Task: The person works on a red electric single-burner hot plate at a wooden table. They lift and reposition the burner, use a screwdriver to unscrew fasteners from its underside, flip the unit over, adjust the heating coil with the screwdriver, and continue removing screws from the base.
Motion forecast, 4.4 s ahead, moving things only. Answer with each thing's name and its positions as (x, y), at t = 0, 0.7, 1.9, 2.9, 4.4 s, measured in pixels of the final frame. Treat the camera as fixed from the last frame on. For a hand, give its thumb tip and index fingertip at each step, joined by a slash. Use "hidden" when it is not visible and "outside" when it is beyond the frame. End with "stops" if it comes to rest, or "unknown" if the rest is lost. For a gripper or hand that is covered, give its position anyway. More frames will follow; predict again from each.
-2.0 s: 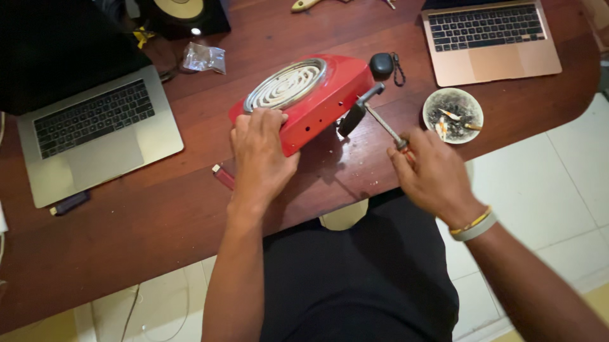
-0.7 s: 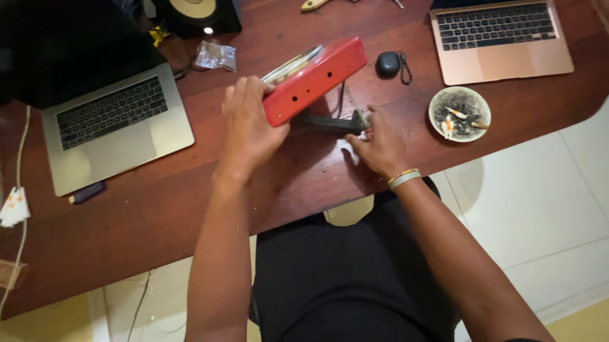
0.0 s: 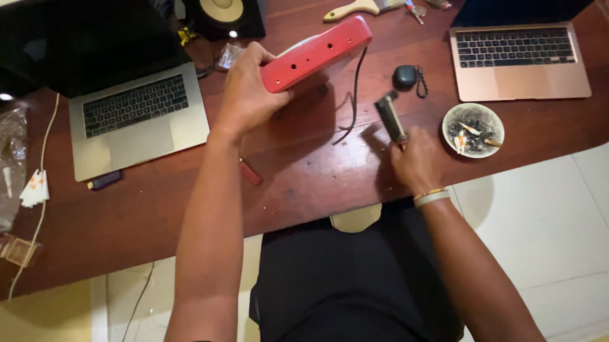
red electric hot plate: (312, 57) (276, 106) (314, 123) (313, 126) (316, 111)
red-handled screwdriver: (400, 136) (411, 128) (407, 173) (388, 197) (380, 134)
black plastic handle: (388, 118) (395, 122) (376, 151) stops
left hand: (290, 90)/(272, 65) (230, 111)/(226, 112) (292, 167)/(288, 163) (297, 170)/(290, 160) (288, 131)/(300, 132)
right hand: (394, 143)/(406, 139) (409, 136)/(419, 131) (407, 166)/(395, 166) (395, 209)/(382, 183) (348, 173)/(381, 105)

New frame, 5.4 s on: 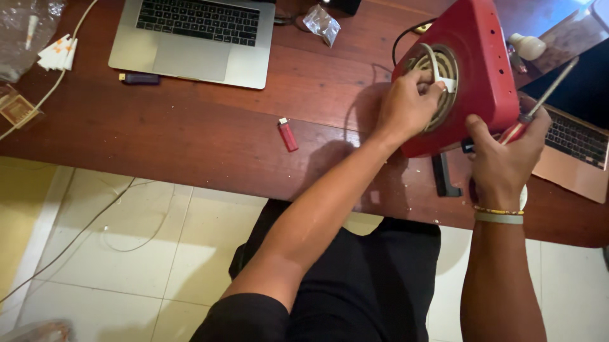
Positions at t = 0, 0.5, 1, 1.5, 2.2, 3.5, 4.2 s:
red electric hot plate: (459, 78) (456, 79) (452, 79) (459, 98) (447, 106) (371, 127) (364, 144)
red-handled screwdriver: (528, 116) (521, 121) (517, 128) (540, 155) (517, 165) (409, 192) (407, 216)
left hand: (441, 80)/(435, 78) (437, 81)/(430, 79) (436, 86)/(430, 61) (445, 146)/(442, 130) (430, 147)/(438, 128) (350, 141)/(343, 115) (327, 133)/(334, 119)
right hand: (470, 118)/(517, 99) (466, 124)/(511, 111) (462, 127)/(509, 114) (506, 140)/(529, 134) (494, 149)/(508, 146) (408, 178)/(406, 182) (391, 202)/(396, 207)

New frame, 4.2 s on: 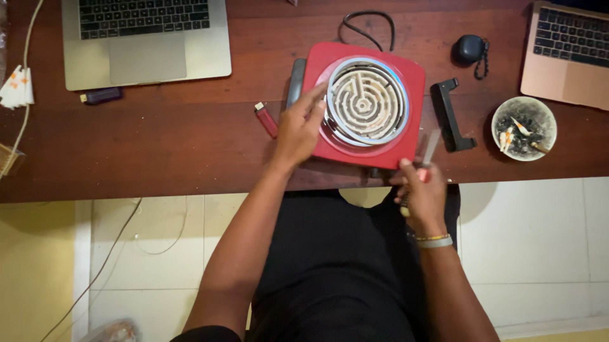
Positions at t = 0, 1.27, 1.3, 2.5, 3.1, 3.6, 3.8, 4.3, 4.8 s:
red-handled screwdriver: (424, 171) (368, 99) (369, 101) (423, 114) (430, 112) (428, 113) (419, 106) (395, 99) (395, 95)
left hand: (321, 102)/(326, 84) (343, 110)/(347, 93) (343, 110)/(346, 94) (357, 114)/(342, 81) (358, 117)/(344, 83) (356, 118)/(342, 84) (356, 117)/(342, 83) (352, 123)/(340, 86) (363, 115)/(350, 80)
right hand: (404, 160)/(411, 163) (361, 120)/(378, 127) (360, 120)/(380, 127) (442, 114)/(444, 112) (441, 114)/(445, 107) (440, 118)/(441, 111) (430, 110)/(434, 102) (415, 92)/(435, 90) (421, 89)/(439, 83)

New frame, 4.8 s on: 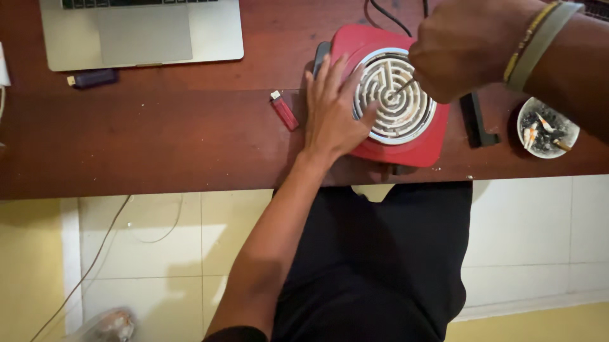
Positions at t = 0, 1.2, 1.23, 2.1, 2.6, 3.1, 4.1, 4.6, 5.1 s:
red-handled screwdriver: (409, 83) (404, 86) (405, 85) (403, 99) (409, 67) (409, 75) (417, 73) (411, 90) (426, 95)
left hand: (374, 103)/(361, 64) (350, 79)/(365, 32) (349, 76)/(361, 26) (377, 81)/(383, 40) (395, 91)/(399, 80) (390, 91)/(395, 79) (366, 77)/(387, 58) (364, 69)/(368, 22) (375, 70)/(380, 31)
right hand: (437, 78)/(457, 72) (421, 79)/(453, 79) (421, 79)/(456, 78) (448, 101)/(464, 95) (396, 14)/(426, 13) (431, 23)/(430, 53) (451, 21)/(450, 30) (455, 85)/(455, 77) (474, 41)/(470, 57)

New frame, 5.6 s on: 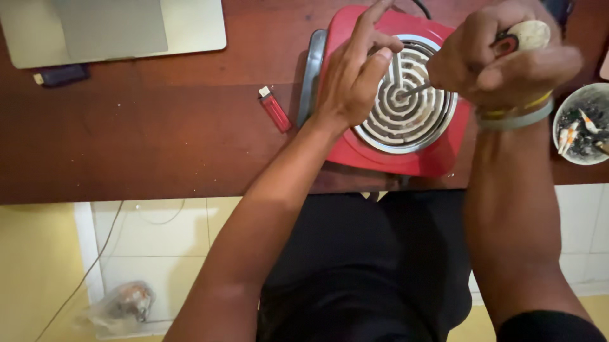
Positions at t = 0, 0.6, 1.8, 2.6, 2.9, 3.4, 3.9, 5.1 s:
red-handled screwdriver: (433, 84) (439, 84) (443, 68) (434, 76) (435, 74) (433, 69) (437, 61) (514, 23)
left hand: (383, 52)/outside (383, 46)/(390, 1) (372, 46)/(384, 13) (380, 41)/(392, 21) (377, 41)/(389, 28) (379, 42)/(388, 30) (379, 43)/(386, 32) (367, 43)/(379, 32)
right hand: (483, 81)/(493, 70) (493, 30)/(492, 41) (512, 24)/(523, 3) (477, 43)/(497, 28) (487, 29)/(490, 24) (466, 42)/(480, 28) (413, 66)/(435, 34) (581, 20)/(588, 19)

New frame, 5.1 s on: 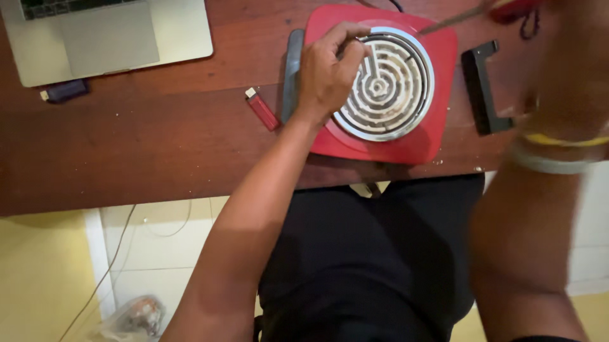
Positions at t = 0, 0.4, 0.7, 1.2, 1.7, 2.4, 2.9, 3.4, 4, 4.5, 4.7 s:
red electric hot plate: (377, 85) (377, 85) (370, 85) (370, 86) (364, 77) (434, 41) (342, 15) (347, 35) (351, 54) (357, 53) (359, 53)
red-handled screwdriver: (490, 10) (482, 129) (440, 148) (440, 156) (438, 158) (425, 154) (424, 157) (430, 164) (453, 153) (424, 96) (391, 98)
left hand: (354, 44)/(365, 32) (346, 42)/(355, 24) (330, 35)/(343, 17) (339, 27)/(341, 5) (350, 121)/(371, 94) (374, 51)/outside (274, 3)/(283, 6) (276, 34)/(287, 31) (289, 52)/(300, 59) (304, 56)/(299, 72) (306, 64)/(289, 57)
right hand: outside (508, 61)/(497, 66) (446, 86)/(439, 88) (445, 104)/(449, 95) (436, 105)/(422, 108) (450, 106)/(427, 108) (446, 106)/(423, 108) (453, 111)/(432, 112) (500, 99)/(478, 102) (513, 46)/(508, 32) (447, 48)/(447, 43)

